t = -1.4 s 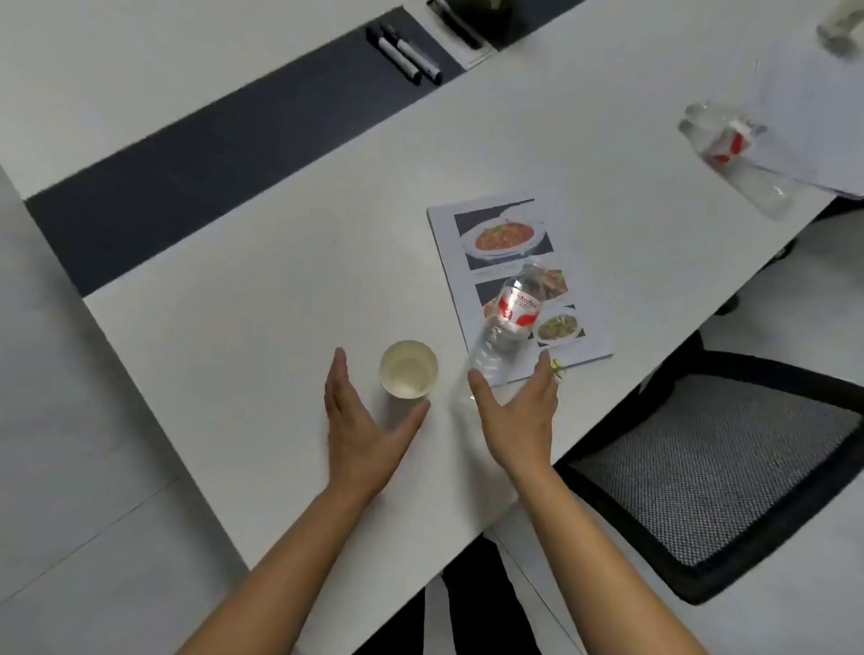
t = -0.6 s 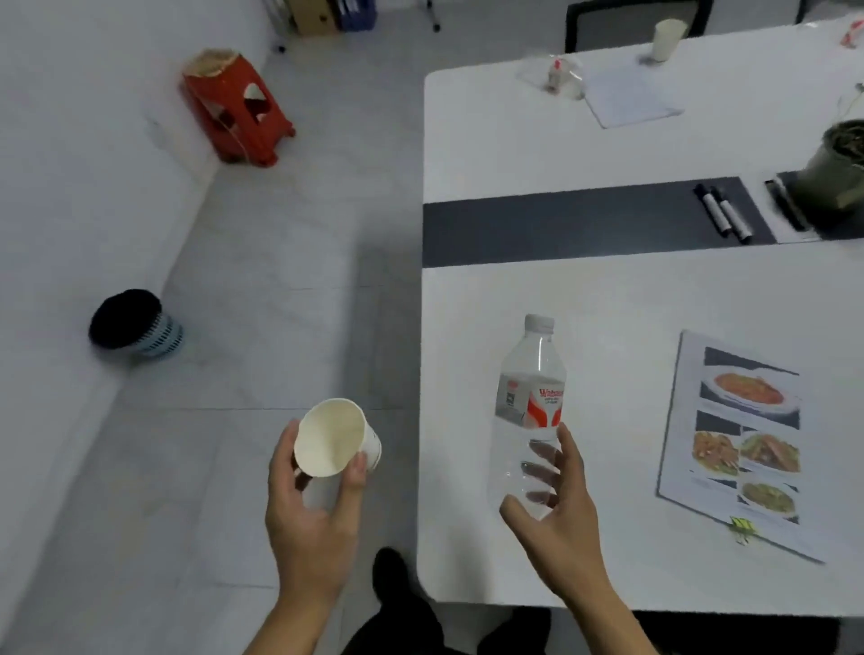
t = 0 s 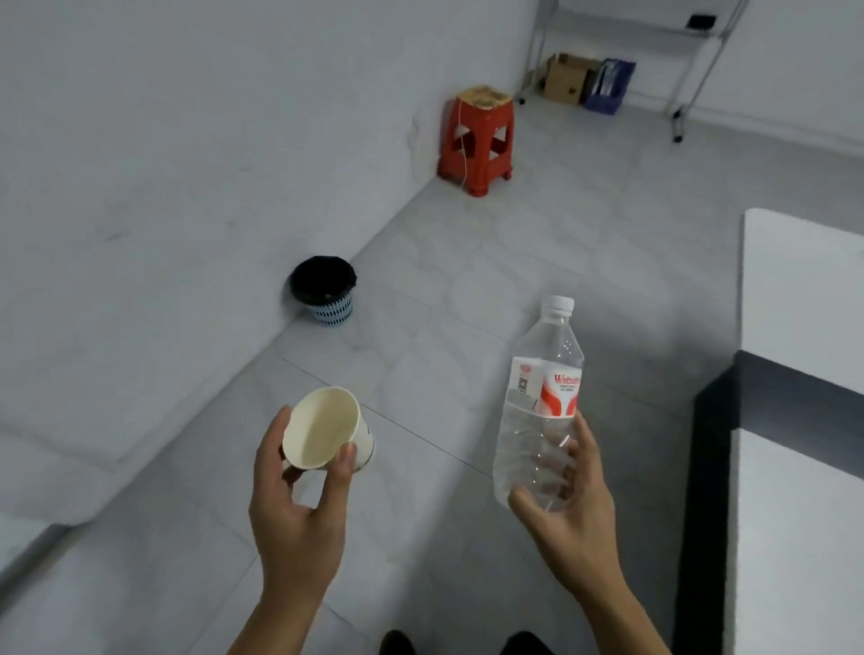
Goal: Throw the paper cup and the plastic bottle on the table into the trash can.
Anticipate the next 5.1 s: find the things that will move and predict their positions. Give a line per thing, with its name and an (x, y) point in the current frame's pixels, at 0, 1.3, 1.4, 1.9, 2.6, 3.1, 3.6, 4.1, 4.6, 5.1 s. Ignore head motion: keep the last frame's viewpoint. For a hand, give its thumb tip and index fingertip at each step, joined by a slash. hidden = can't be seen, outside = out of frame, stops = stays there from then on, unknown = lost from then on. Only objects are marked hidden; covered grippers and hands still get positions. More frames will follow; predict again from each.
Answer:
white paper cup: (328, 431) (246, 164) (257, 181) (306, 277) (310, 282) (310, 282) hidden hidden hidden hidden
clear plastic bottle with red label: (540, 405) (299, 166) (303, 183) (326, 275) (325, 282) (325, 282) hidden hidden hidden hidden
left hand: (347, 460)/(293, 411) (256, 167)/(239, 163) (266, 182)/(252, 181) (312, 277)/(297, 277) (283, 176)/(279, 176) (259, 79)/(260, 70) (301, 170)/(322, 153) (257, 414)/(306, 391) outside unknown
right hand: (504, 492)/(563, 409) (288, 176)/(312, 168) (294, 187)/(317, 186) (324, 272)/(338, 276) (324, 170)/(334, 176) (324, 110)/(349, 111) (229, 261)/(251, 287) outside outside unknown

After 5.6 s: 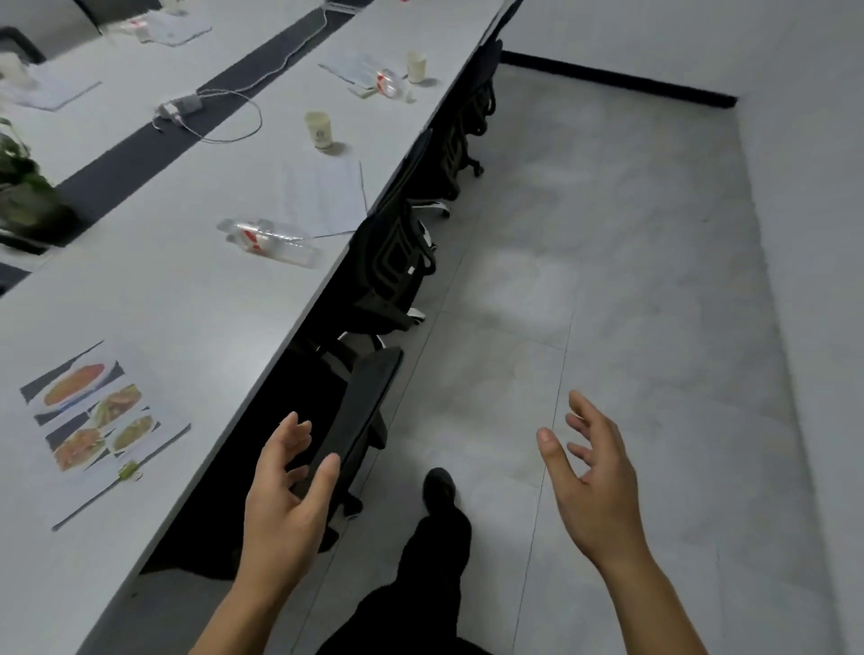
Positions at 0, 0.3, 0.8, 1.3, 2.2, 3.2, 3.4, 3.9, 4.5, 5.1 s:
white paper cup: (319, 130) (319, 130) (319, 130) (319, 130) (315, 98) (399, 279) (375, 431) outside hidden hidden
clear plastic bottle with red label: (267, 242) (267, 242) (267, 242) (267, 242) (242, 163) (578, 413) outside hidden hidden hidden
left hand: (330, 458)/(297, 408) (405, 253)/(376, 226) (394, 144)/(365, 127) (330, 164)/(298, 170) (286, 157)/(242, 162) (563, 345)/(621, 399) (578, 534)/outside unknown
right hand: (547, 435)/(570, 394) (543, 254)/(557, 229) (476, 133)/(476, 119) (370, 106)/(360, 93) (312, 99)/(313, 81) (438, 278)/(372, 266) (419, 427)/(336, 422) outside unknown

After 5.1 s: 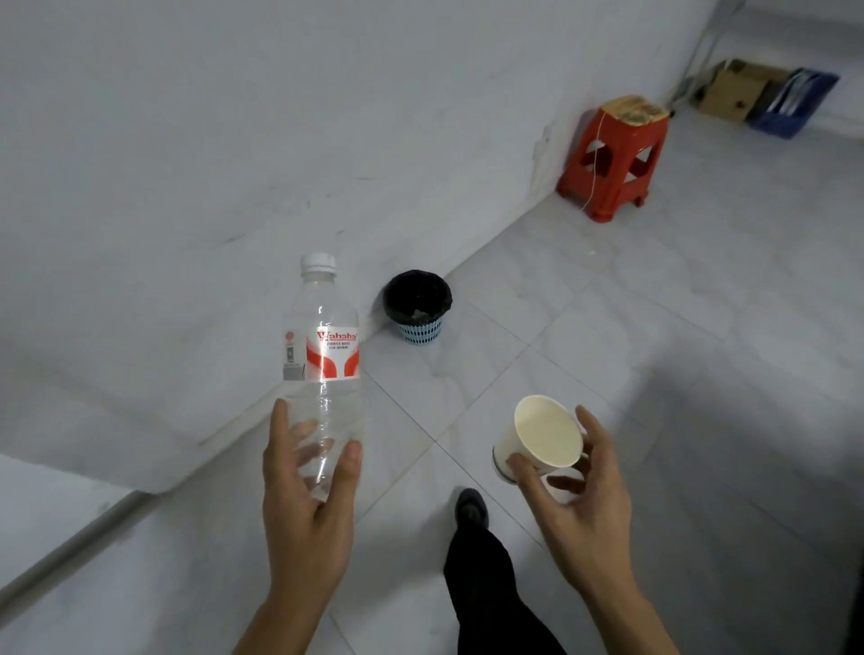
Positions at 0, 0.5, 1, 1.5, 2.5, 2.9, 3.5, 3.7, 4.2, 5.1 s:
white paper cup: (540, 438) (439, 158) (424, 156) (426, 279) (416, 116) hidden hidden hidden hidden hidden
clear plastic bottle with red label: (321, 373) (335, 191) (374, 196) (399, 286) (403, 116) hidden hidden hidden hidden hidden
left hand: (361, 448)/(285, 397) (353, 215)/(315, 204) (372, 199)/(357, 193) (401, 281)/(390, 280) (403, 87)/(399, 85) (412, 125)/(421, 109) (414, 385)/(465, 373) (377, 615)/(462, 624) unknown
right hand: (512, 467)/(577, 406) (429, 176)/(463, 158) (413, 166)/(442, 162) (419, 280)/(437, 279) (468, 106)/(481, 109) (440, 180)/(469, 178) (220, 596)/outside outside unknown

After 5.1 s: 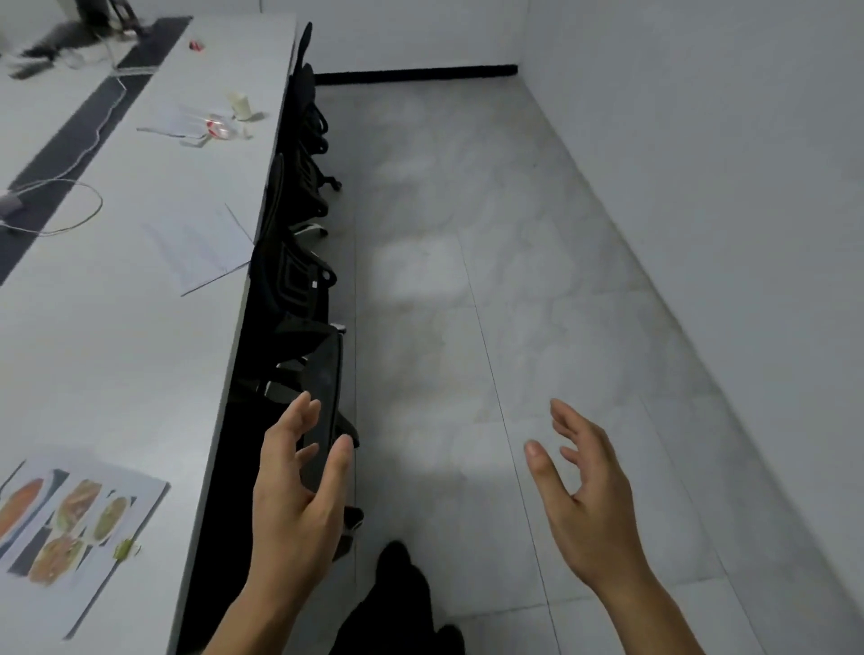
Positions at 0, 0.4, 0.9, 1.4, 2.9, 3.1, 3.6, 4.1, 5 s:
white paper cup: (240, 105) (240, 105) (240, 105) (240, 105) (210, 39) (220, 45) (324, 108) (354, 211) outside
clear plastic bottle with red label: (213, 127) (213, 127) (213, 127) (213, 127) (184, 59) (224, 49) (383, 83) (454, 197) outside
left hand: (341, 447)/(310, 394) (391, 223)/(367, 204) (400, 93)/(378, 83) (336, 60)/(313, 57) (213, 45)/(194, 56) (246, 31)/(235, 48) (387, 65)/(399, 79) (451, 172)/(468, 184) outside
right hand: (536, 449)/(550, 404) (510, 223)/(517, 203) (475, 97)/(479, 90) (379, 46)/(375, 35) (212, 34)/(193, 25) (226, 37)/(200, 32) (342, 97)/(310, 93) (378, 198)/(343, 206) outside

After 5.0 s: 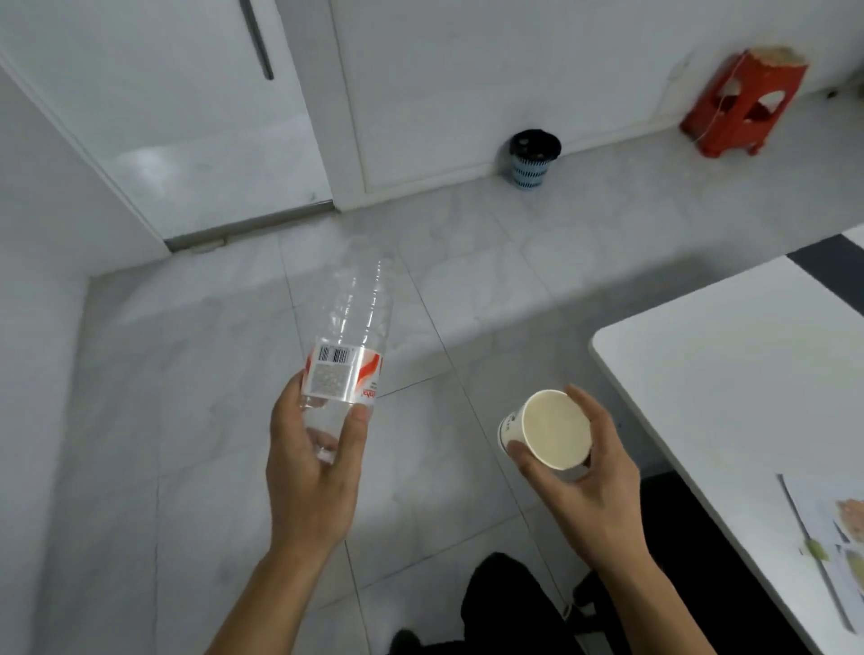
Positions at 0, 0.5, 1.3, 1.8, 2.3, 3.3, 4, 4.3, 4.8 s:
white paper cup: (548, 431) (579, 170) (600, 7) (605, 2) (581, 69) (553, 127) (553, 127) (553, 127) hidden
clear plastic bottle with red label: (347, 351) (494, 71) outside outside (544, 73) (534, 135) (534, 135) hidden hidden
left hand: (359, 417)/(313, 365) (484, 123)/(457, 108) outside (558, 1)/outside (542, 81)/(534, 80) (536, 104)/(532, 107) outside outside outside
right hand: (514, 453)/(562, 395) (556, 181)/(593, 160) (584, 15)/(610, 3) (593, 11)/(611, 6) (573, 74)/(589, 78) (557, 112)/(561, 117) outside outside/(651, 0) (554, 36)/(557, 43)

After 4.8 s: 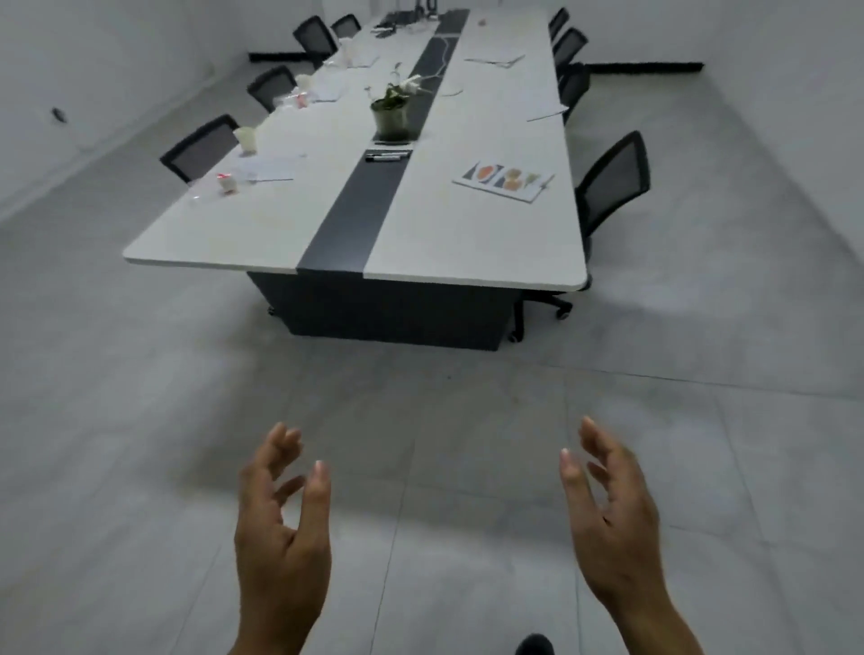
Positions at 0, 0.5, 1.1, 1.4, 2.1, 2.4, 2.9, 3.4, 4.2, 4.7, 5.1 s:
left hand: (323, 462)/(293, 424) (631, 301)/(601, 273) (761, 110)/(744, 96) (784, 84)/(767, 74) (757, 14)/(738, 13) (752, 12)/(738, 8) outside outside outside outside outside
right hand: (567, 453)/(582, 418) (763, 331)/(766, 313) outside outside/(863, 102) (809, 24)/(807, 23) (801, 22)/(799, 24) outside outside outside outside outside

